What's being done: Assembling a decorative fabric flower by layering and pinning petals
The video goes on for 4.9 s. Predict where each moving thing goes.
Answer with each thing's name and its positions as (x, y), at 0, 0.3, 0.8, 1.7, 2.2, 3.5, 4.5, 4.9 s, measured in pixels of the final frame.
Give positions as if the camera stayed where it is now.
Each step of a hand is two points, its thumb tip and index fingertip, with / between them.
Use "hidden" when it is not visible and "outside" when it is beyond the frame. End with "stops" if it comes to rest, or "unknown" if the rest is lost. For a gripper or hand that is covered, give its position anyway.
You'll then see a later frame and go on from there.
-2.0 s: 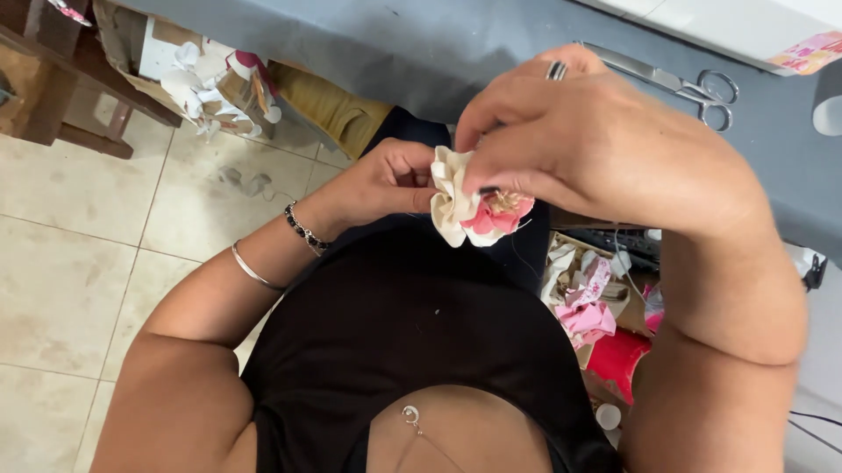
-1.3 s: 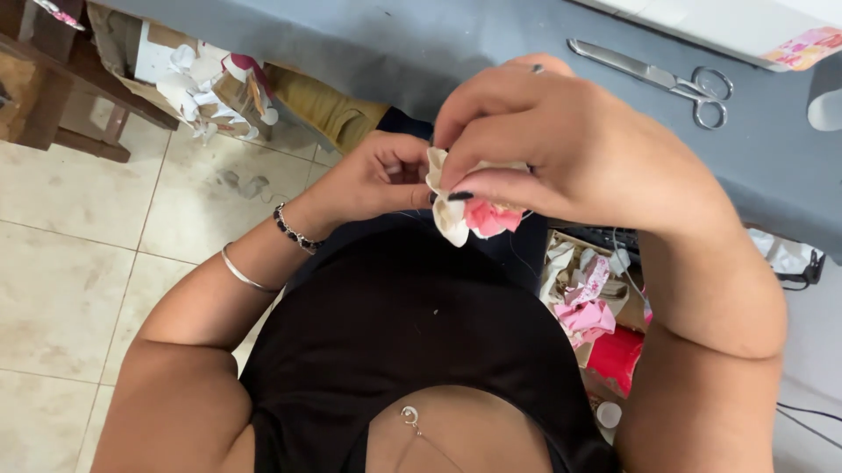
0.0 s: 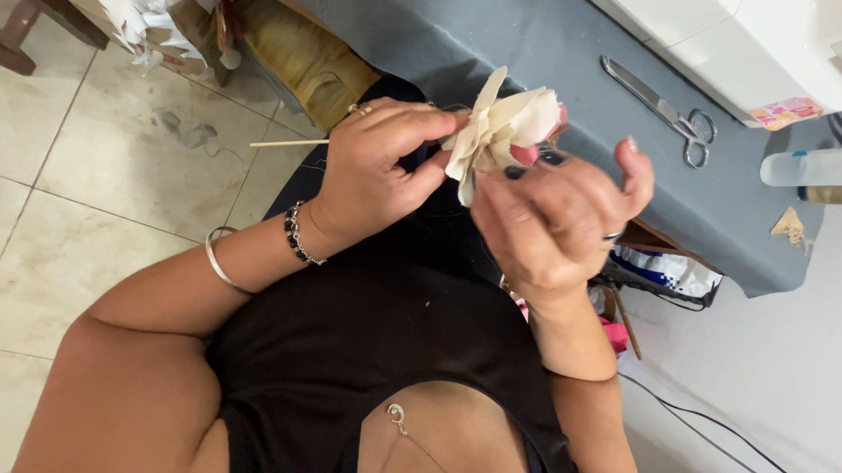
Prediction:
cream and pink fabric flower on a stick: (507, 127) (495, 133) (471, 121) (476, 127) (423, 210) (437, 243) (443, 245) (439, 232)
left hand: (457, 140)/(462, 122) (460, 148)/(460, 113) (443, 149)/(442, 106) (434, 166)/(434, 127) (403, 203)/(434, 166) (429, 221)/(449, 210) (433, 218)/(454, 208) (437, 210)/(440, 196)
right hand: (487, 159)/(489, 179) (520, 198)/(536, 159) (490, 234)/(529, 220) (482, 203)/(491, 202) (555, 223)/(509, 143) (474, 217)/(465, 219) (482, 242)/(494, 206) (484, 245)/(481, 236)

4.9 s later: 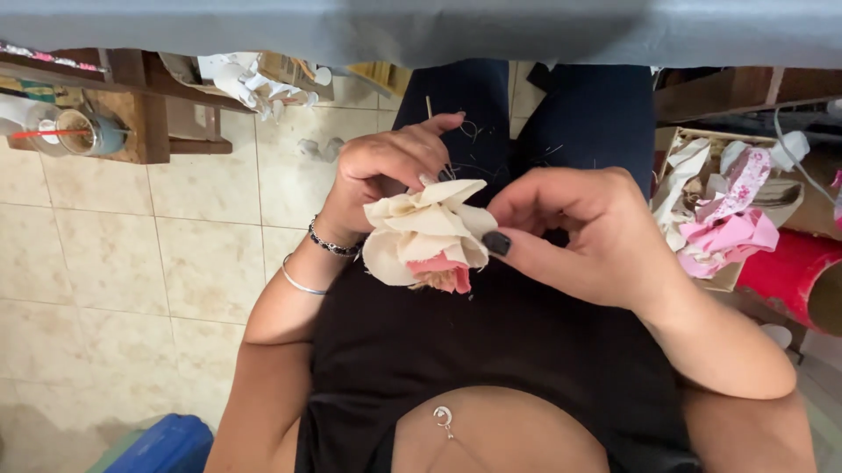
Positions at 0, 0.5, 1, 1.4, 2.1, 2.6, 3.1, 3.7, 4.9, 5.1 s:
cream and pink fabric flower on a stick: (429, 236) (438, 235) (441, 247) (415, 202) (458, 154) (470, 128) (479, 123) (475, 117) (484, 185) (490, 168)
left hand: (421, 213)/(427, 191) (425, 216)/(430, 196) (432, 226)/(439, 204) (422, 208)/(411, 162) (433, 181)/(444, 138) (454, 169)/(453, 134) (464, 158)/(468, 113) (450, 152)/(446, 127) (450, 172)/(468, 163) (430, 175)/(460, 159)
right hand: (490, 235)/(484, 226) (504, 213)/(480, 198) (477, 198)/(476, 204) (520, 195)/(498, 205) (474, 191)/(491, 216) (466, 205)/(469, 203) (474, 205)/(478, 190) (477, 250)/(498, 195) (443, 184)/(468, 145) (466, 203)/(499, 113)

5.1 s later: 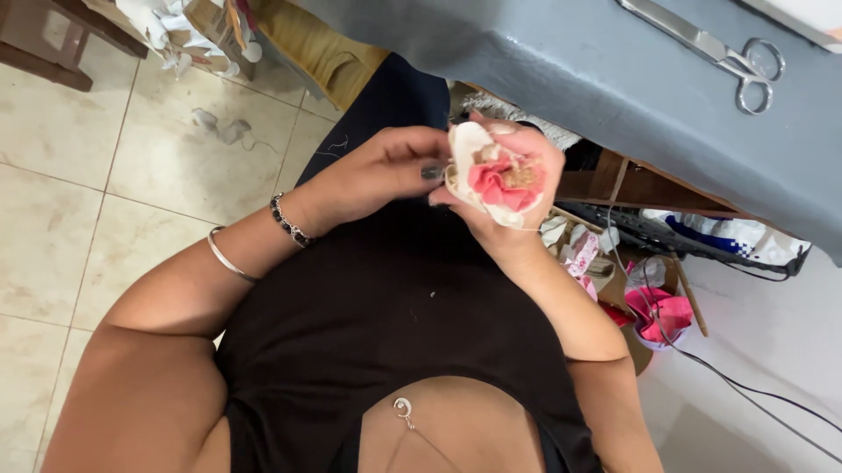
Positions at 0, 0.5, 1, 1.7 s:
cream and pink fabric flower on a stick: (493, 176) (470, 123) (454, 130) (449, 129)
left hand: (443, 167)/(469, 161) (423, 125)/(446, 139) (415, 120)/(448, 132) (426, 119)/(437, 145)
right hand: (464, 202)/(505, 134) (447, 182)/(490, 191) (456, 185)/(502, 190) (457, 217)/(474, 197)

